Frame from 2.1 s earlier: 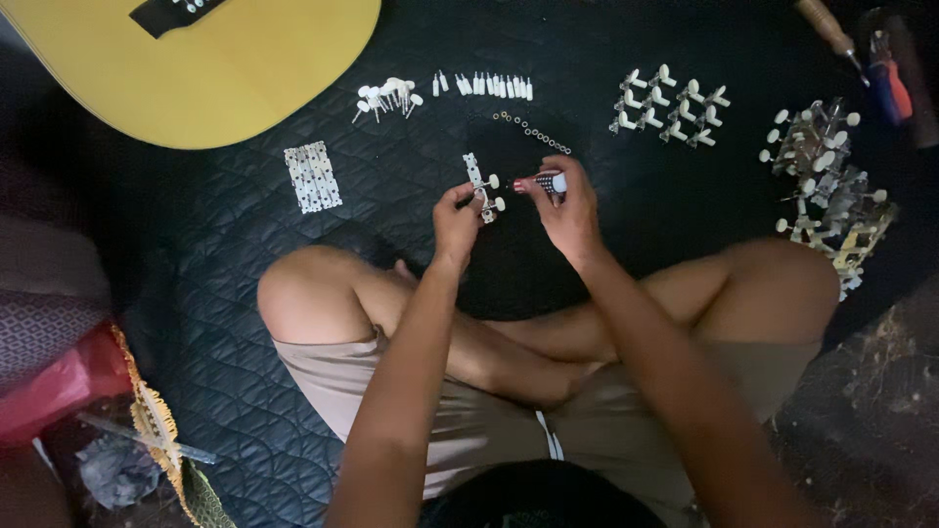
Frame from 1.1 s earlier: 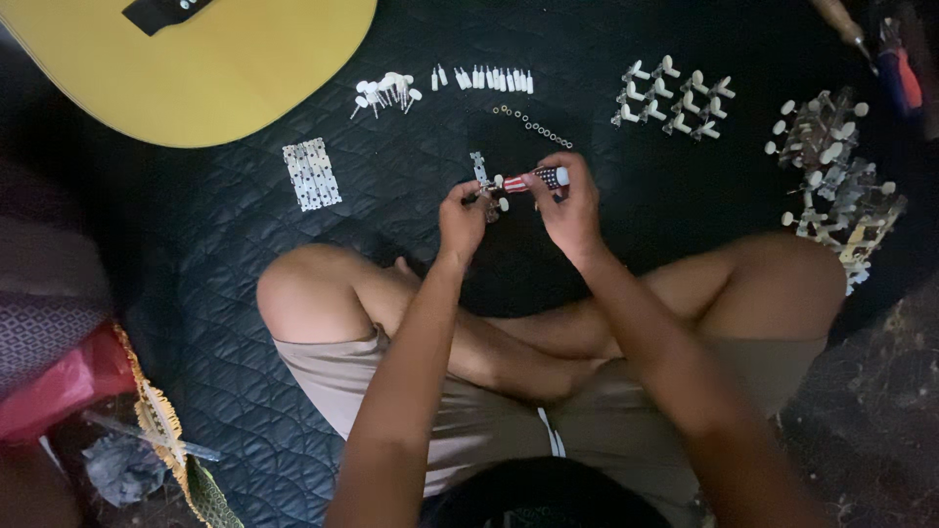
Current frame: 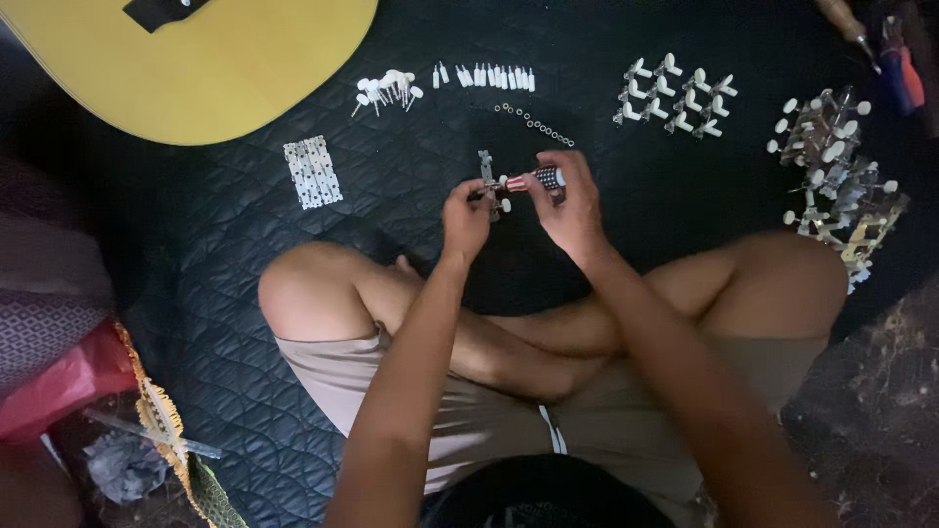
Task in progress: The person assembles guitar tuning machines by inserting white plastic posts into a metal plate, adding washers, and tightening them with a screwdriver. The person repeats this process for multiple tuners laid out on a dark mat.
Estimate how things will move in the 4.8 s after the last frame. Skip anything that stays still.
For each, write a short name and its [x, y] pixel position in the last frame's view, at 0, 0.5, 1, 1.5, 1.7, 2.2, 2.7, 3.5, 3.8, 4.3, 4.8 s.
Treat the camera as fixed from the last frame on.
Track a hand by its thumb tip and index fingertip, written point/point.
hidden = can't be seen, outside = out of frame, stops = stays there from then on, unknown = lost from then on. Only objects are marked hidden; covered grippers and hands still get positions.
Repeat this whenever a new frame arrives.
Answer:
right hand: [527, 178]/[538, 159] [529, 181]/[544, 164] [529, 176]/[543, 165] [527, 184]/[539, 172] [525, 186]/[535, 172] [527, 187]/[532, 172] [521, 197]/[520, 183] [530, 183]/[529, 166] [527, 193]/[527, 170] [526, 193]/[533, 163] [531, 183]/[535, 161]

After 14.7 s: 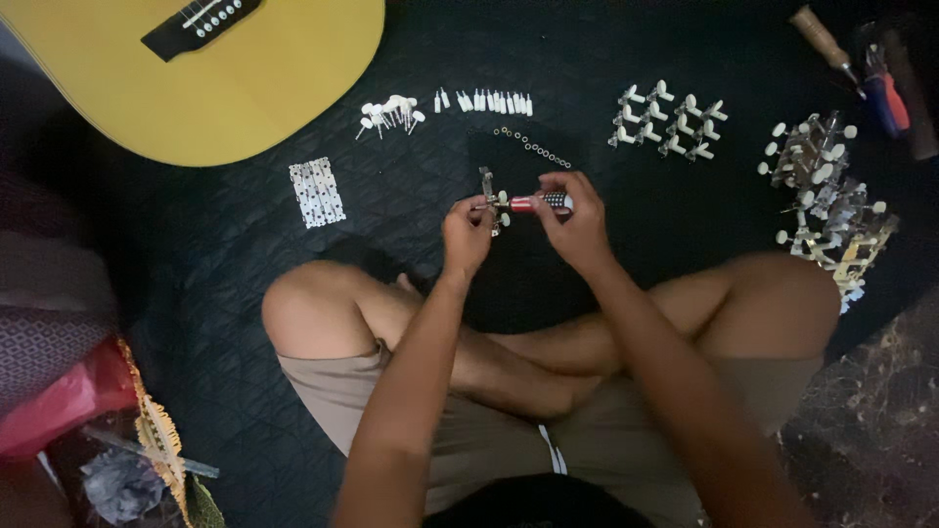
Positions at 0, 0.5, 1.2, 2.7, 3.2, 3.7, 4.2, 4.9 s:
metal tuner plate with white knobs: [490, 201] [491, 201] [492, 199] [489, 196] [488, 197] [489, 196] [501, 200] [519, 204]
stars-and-stripes screwdriver: [536, 204] [537, 205] [538, 202] [547, 197] [560, 194] [537, 212] [531, 216] [540, 235]
left hand: [491, 210]/[489, 198] [491, 210]/[486, 197] [494, 208]/[490, 195] [491, 204]/[487, 194] [487, 198]/[481, 192] [495, 198]/[490, 189] [501, 202]/[500, 194] [516, 207]/[517, 200]
right hand: [531, 201]/[542, 181] [536, 202]/[543, 181] [537, 211]/[542, 183] [542, 198]/[553, 174] [558, 194]/[571, 174] [535, 231]/[540, 207] [533, 227]/[532, 209] [526, 218]/[524, 206]

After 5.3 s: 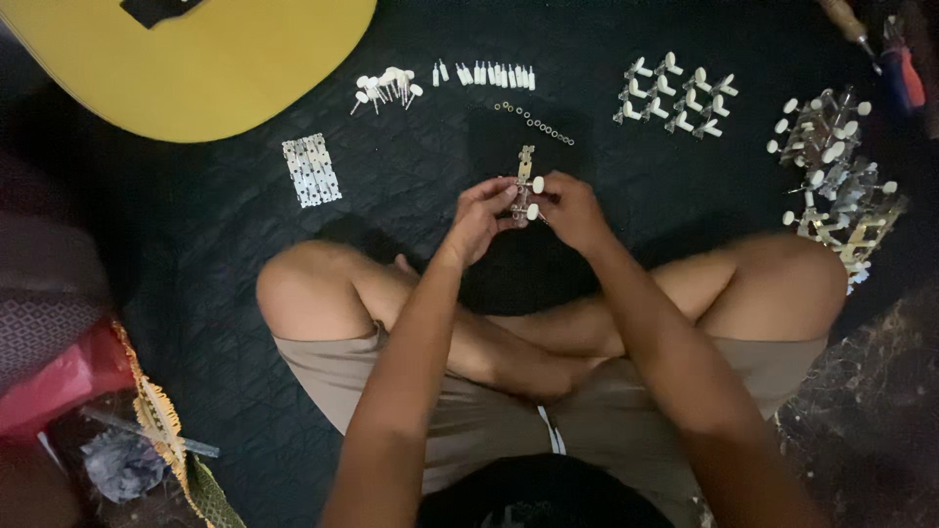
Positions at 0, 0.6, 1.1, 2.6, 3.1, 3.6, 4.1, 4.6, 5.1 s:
metal tuner plate with white knobs: [525, 185] [523, 182] [519, 180] [508, 175] [492, 170] stops
stars-and-stripes screwdriver: [544, 217] [545, 219] [545, 216] [540, 212] [538, 183] [553, 160] [544, 167] stops
left hand: [517, 190]/[521, 180] [522, 189]/[522, 179] [517, 185]/[514, 175] [505, 180]/[505, 170] [490, 174]/[487, 166] stops
right hand: [533, 199]/[527, 196] [533, 196]/[532, 183] [541, 182]/[540, 172] [540, 178]/[542, 175] [541, 197]/[548, 172] [567, 160]/[576, 144] [555, 164]/[567, 147] stops

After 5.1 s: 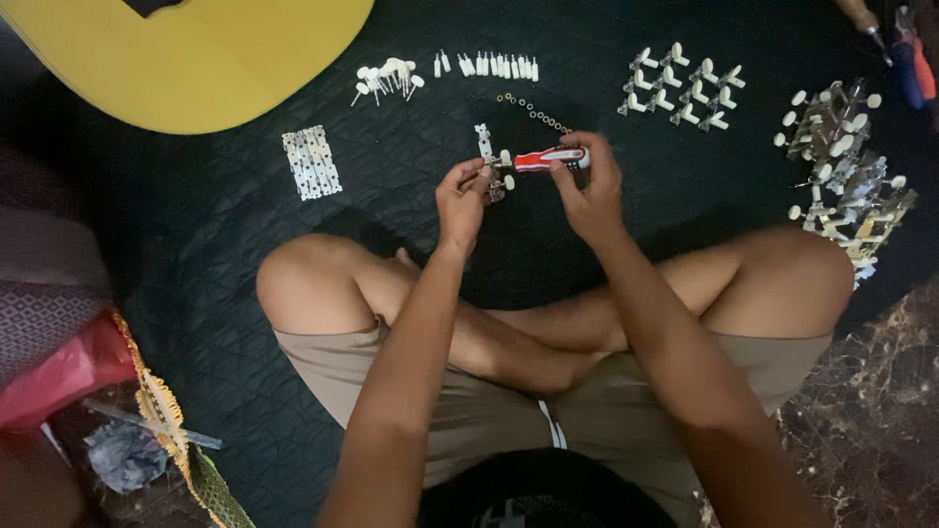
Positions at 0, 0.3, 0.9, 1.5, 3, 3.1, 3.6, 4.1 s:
right hand: [555, 162]/[567, 142] [556, 161]/[566, 141] [558, 159]/[568, 142] [547, 163]/[556, 145] [535, 184]/[545, 156] stops

